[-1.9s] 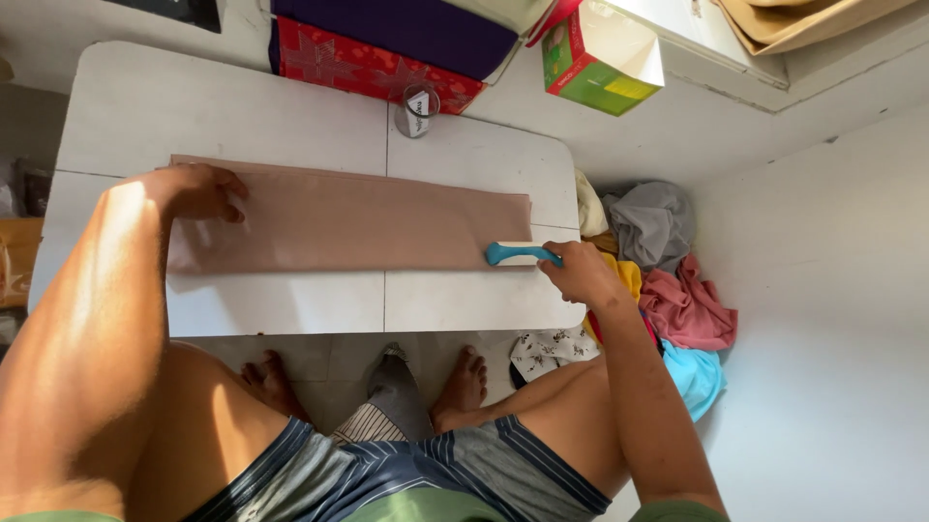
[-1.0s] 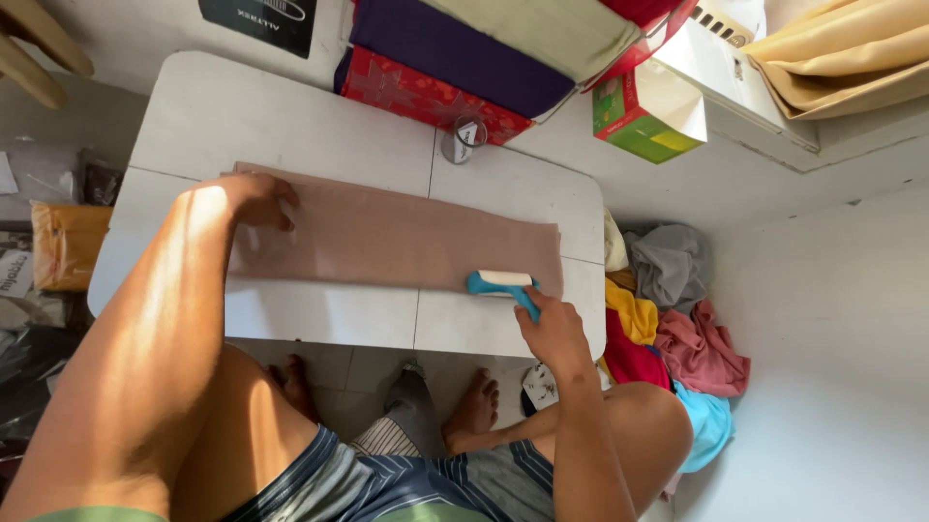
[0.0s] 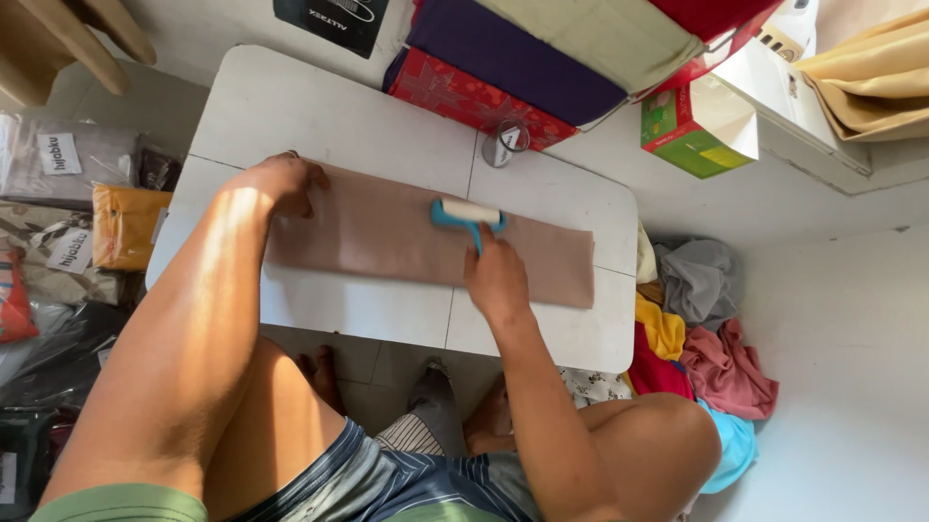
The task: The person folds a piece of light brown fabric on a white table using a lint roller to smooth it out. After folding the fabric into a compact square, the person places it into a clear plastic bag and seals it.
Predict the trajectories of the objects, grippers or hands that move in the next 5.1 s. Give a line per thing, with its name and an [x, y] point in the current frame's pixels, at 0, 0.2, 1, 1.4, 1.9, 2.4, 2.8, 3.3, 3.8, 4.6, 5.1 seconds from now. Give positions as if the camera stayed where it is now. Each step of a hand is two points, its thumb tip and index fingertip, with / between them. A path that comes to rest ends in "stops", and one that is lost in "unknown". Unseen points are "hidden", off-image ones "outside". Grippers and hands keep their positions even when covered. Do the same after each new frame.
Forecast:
blue lint roller: [469, 220] [470, 277] [431, 278] [424, 201] [422, 199] [403, 277] [381, 247] [353, 220] [294, 206] [724, 119] [753, 152]
left hand: [306, 217]/[321, 190] [289, 235]/[313, 180] [290, 249]/[307, 202] [281, 248]/[307, 201] [277, 246]/[306, 201] [272, 237]/[303, 197] [265, 197]/[298, 175] [259, 181]/[288, 156] [262, 174]/[282, 139] [301, 219]/[302, 177] [307, 232]/[302, 168]
right hand: [472, 252]/[482, 231] [478, 309]/[484, 285] [440, 312]/[448, 290] [425, 233]/[435, 215] [418, 233]/[432, 215] [408, 308]/[415, 283] [422, 255]/[396, 241] [394, 227]/[362, 213] [346, 214]/[312, 192] [742, 154]/[760, 137] [696, 194]/[725, 203]

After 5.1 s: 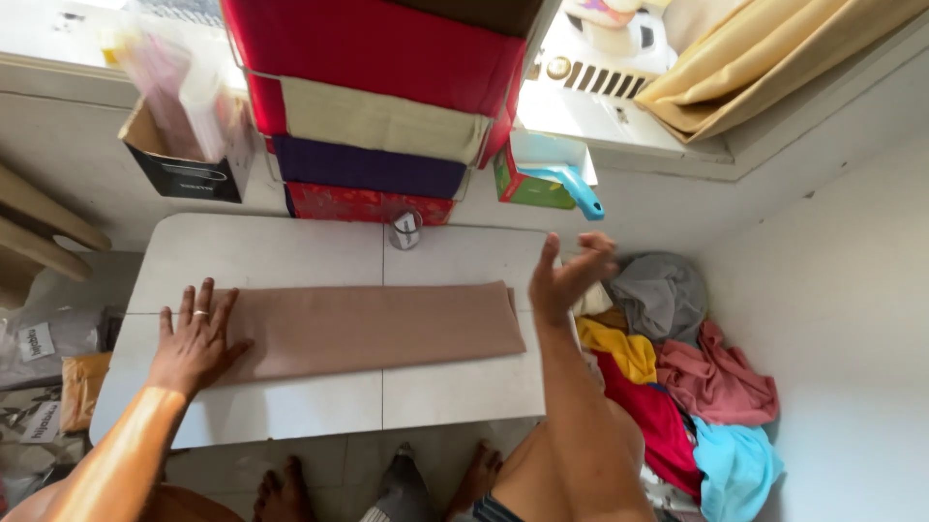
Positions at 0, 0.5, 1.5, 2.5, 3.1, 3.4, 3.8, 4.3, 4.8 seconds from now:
light brown fabric: [363, 331] [370, 318] [434, 328] [391, 324] [385, 323] [397, 320] stops
blue lint roller: [563, 180] [563, 180] [563, 180] [563, 180] [563, 180] [563, 180] [561, 186] [461, 296] [446, 283]
left hand: [245, 343]/[231, 291] [313, 323]/[281, 288] [461, 314]/[454, 295] [325, 298]/[315, 290] [383, 342]/[360, 298] [368, 363]/[357, 309] [346, 351]/[355, 322] [349, 352]/[349, 307] [347, 363]/[348, 304]
right hand: [538, 227]/[569, 226] [517, 293]/[524, 299] [550, 275]/[556, 264] [453, 296]/[467, 276] [395, 333]/[403, 287] [421, 323]/[423, 278] [558, 199]/[597, 167] [484, 326]/[482, 297] [458, 314]/[459, 290]

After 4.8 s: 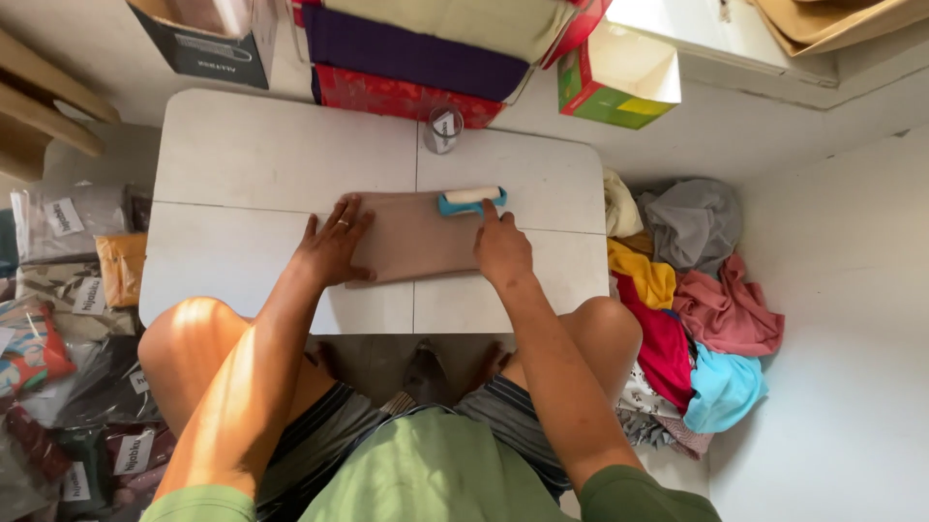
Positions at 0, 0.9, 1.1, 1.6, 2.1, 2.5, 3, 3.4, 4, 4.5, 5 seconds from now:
blue lint roller: [475, 204] [491, 269] [480, 209] [489, 228] [373, 240] [364, 240] [377, 242] [395, 267] [510, 258] [447, 220] [390, 226]
left hand: [367, 279]/[369, 218] [362, 281]/[358, 218] [359, 278]/[357, 217] [356, 274]/[354, 211] [333, 255]/[338, 210] [322, 252]/[327, 208] [321, 246]/[331, 207] [322, 246]/[332, 206] [343, 264]/[345, 220] [325, 248]/[337, 206] [326, 243]/[348, 206]
right hand: [484, 238]/[487, 213] [504, 284]/[505, 265] [493, 238]/[495, 216] [519, 243]/[508, 216] [405, 247]/[387, 226] [397, 245]/[377, 227] [411, 249]/[392, 228] [429, 273]/[408, 253] [540, 263]/[522, 241] [475, 225]/[458, 207] [424, 233]/[400, 211]

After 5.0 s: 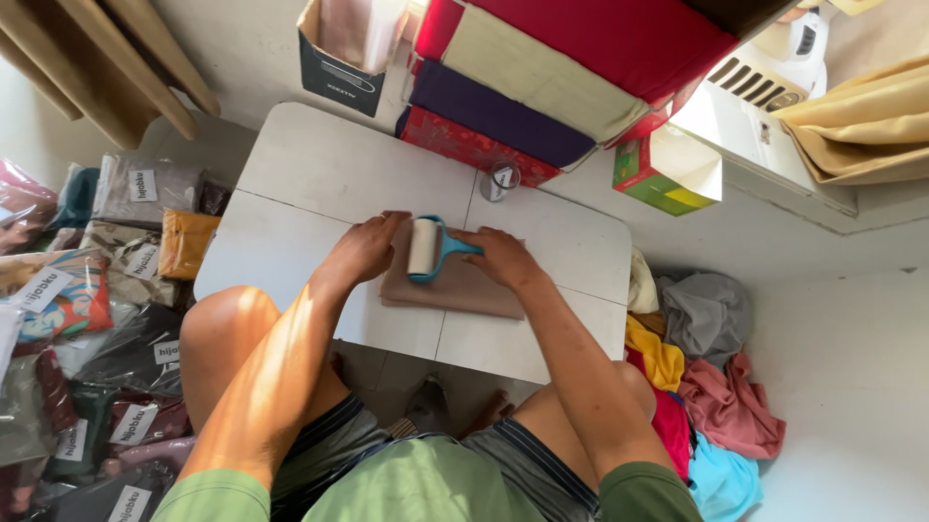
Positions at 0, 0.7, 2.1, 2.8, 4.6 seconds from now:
blue lint roller: [434, 246] [697, 182] [681, 185] [681, 185] [520, 276]
left hand: [375, 248]/[403, 219] [401, 250]/[410, 220] [407, 268]/[418, 248] [413, 286]/[404, 277] outside
right hand: [467, 259]/[449, 234] [691, 242]/[726, 205] [515, 287]/[511, 266] [518, 310]/[515, 293] [533, 302]/[534, 284]

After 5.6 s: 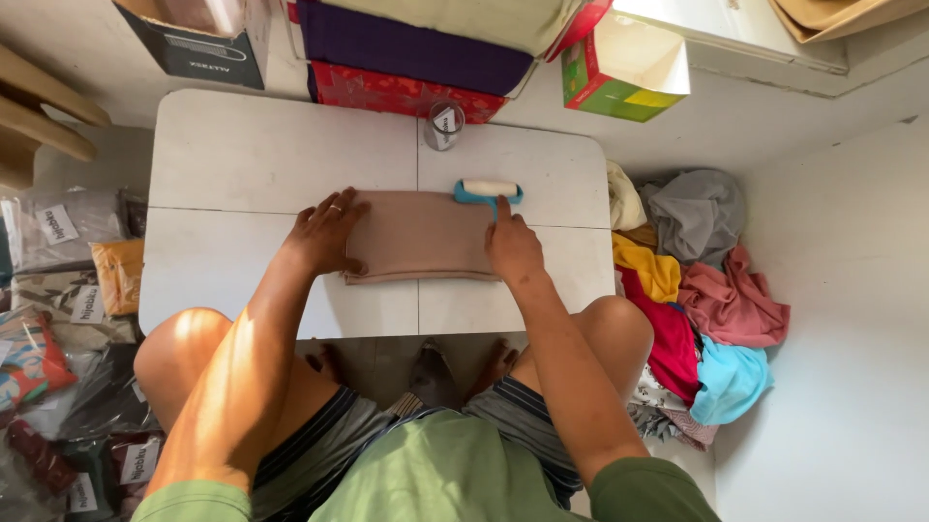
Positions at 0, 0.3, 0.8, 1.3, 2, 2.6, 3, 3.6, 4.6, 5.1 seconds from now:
blue lint roller: [491, 196] [492, 273] [439, 253] [387, 250] [352, 213] [516, 230] [482, 245] [493, 293] [401, 253] [630, 160]
left hand: [357, 270]/[365, 206] [354, 271]/[363, 205] [352, 269]/[363, 213] [320, 213]/[343, 187] [311, 201]/[329, 149] [336, 241]/[362, 204] [351, 263]/[356, 206] [344, 263]/[349, 207] [333, 234]/[347, 208] [350, 239]/[348, 208]
right hand: [495, 227]/[502, 203] [515, 303]/[513, 278] [482, 257]/[454, 251] [433, 255]/[403, 247] [403, 218]/[366, 205] [556, 234]/[527, 223] [489, 277]/[494, 253] [521, 311]/[509, 287] [448, 262]/[419, 246] [625, 212]/[630, 157]

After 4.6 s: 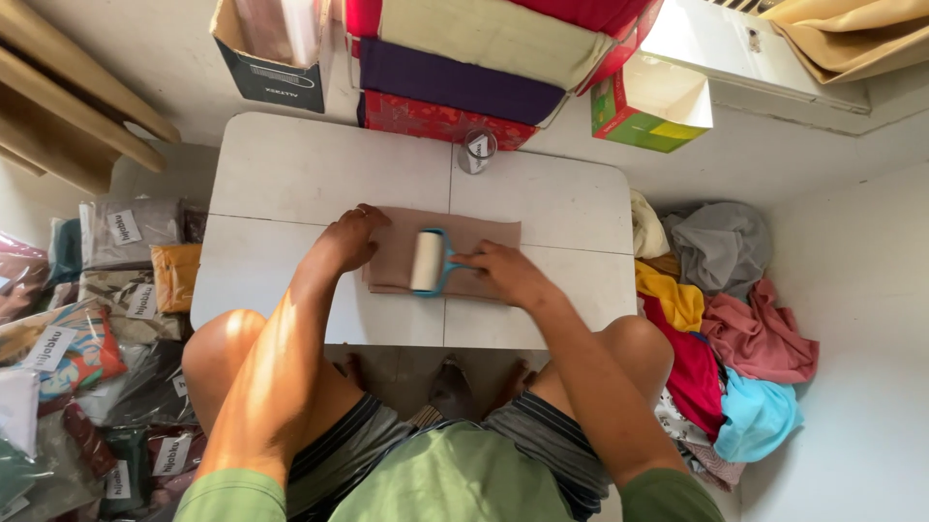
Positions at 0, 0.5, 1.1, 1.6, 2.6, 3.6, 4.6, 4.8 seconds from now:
light brown fabric: [444, 255] [444, 255] [444, 255] [444, 255] [450, 256] [457, 262] [445, 288] [445, 288]
blue lint roller: [437, 262] [656, 173] [685, 132] [687, 102] stops
left hand: [372, 246]/[386, 224] [387, 254]/[386, 224] [385, 295]/[377, 243] [403, 276]/[392, 238] [465, 249]/[462, 207] [434, 251]/[426, 243] [421, 285]/[424, 246] [414, 287]/[427, 257]
right hand: [479, 277]/[452, 261] [654, 231]/[659, 178] [625, 137]/[708, 84] [563, 221]/[612, 222] [517, 242]/[524, 239] [476, 237]/[479, 222] [495, 201]/[524, 170] [668, 58]/outside

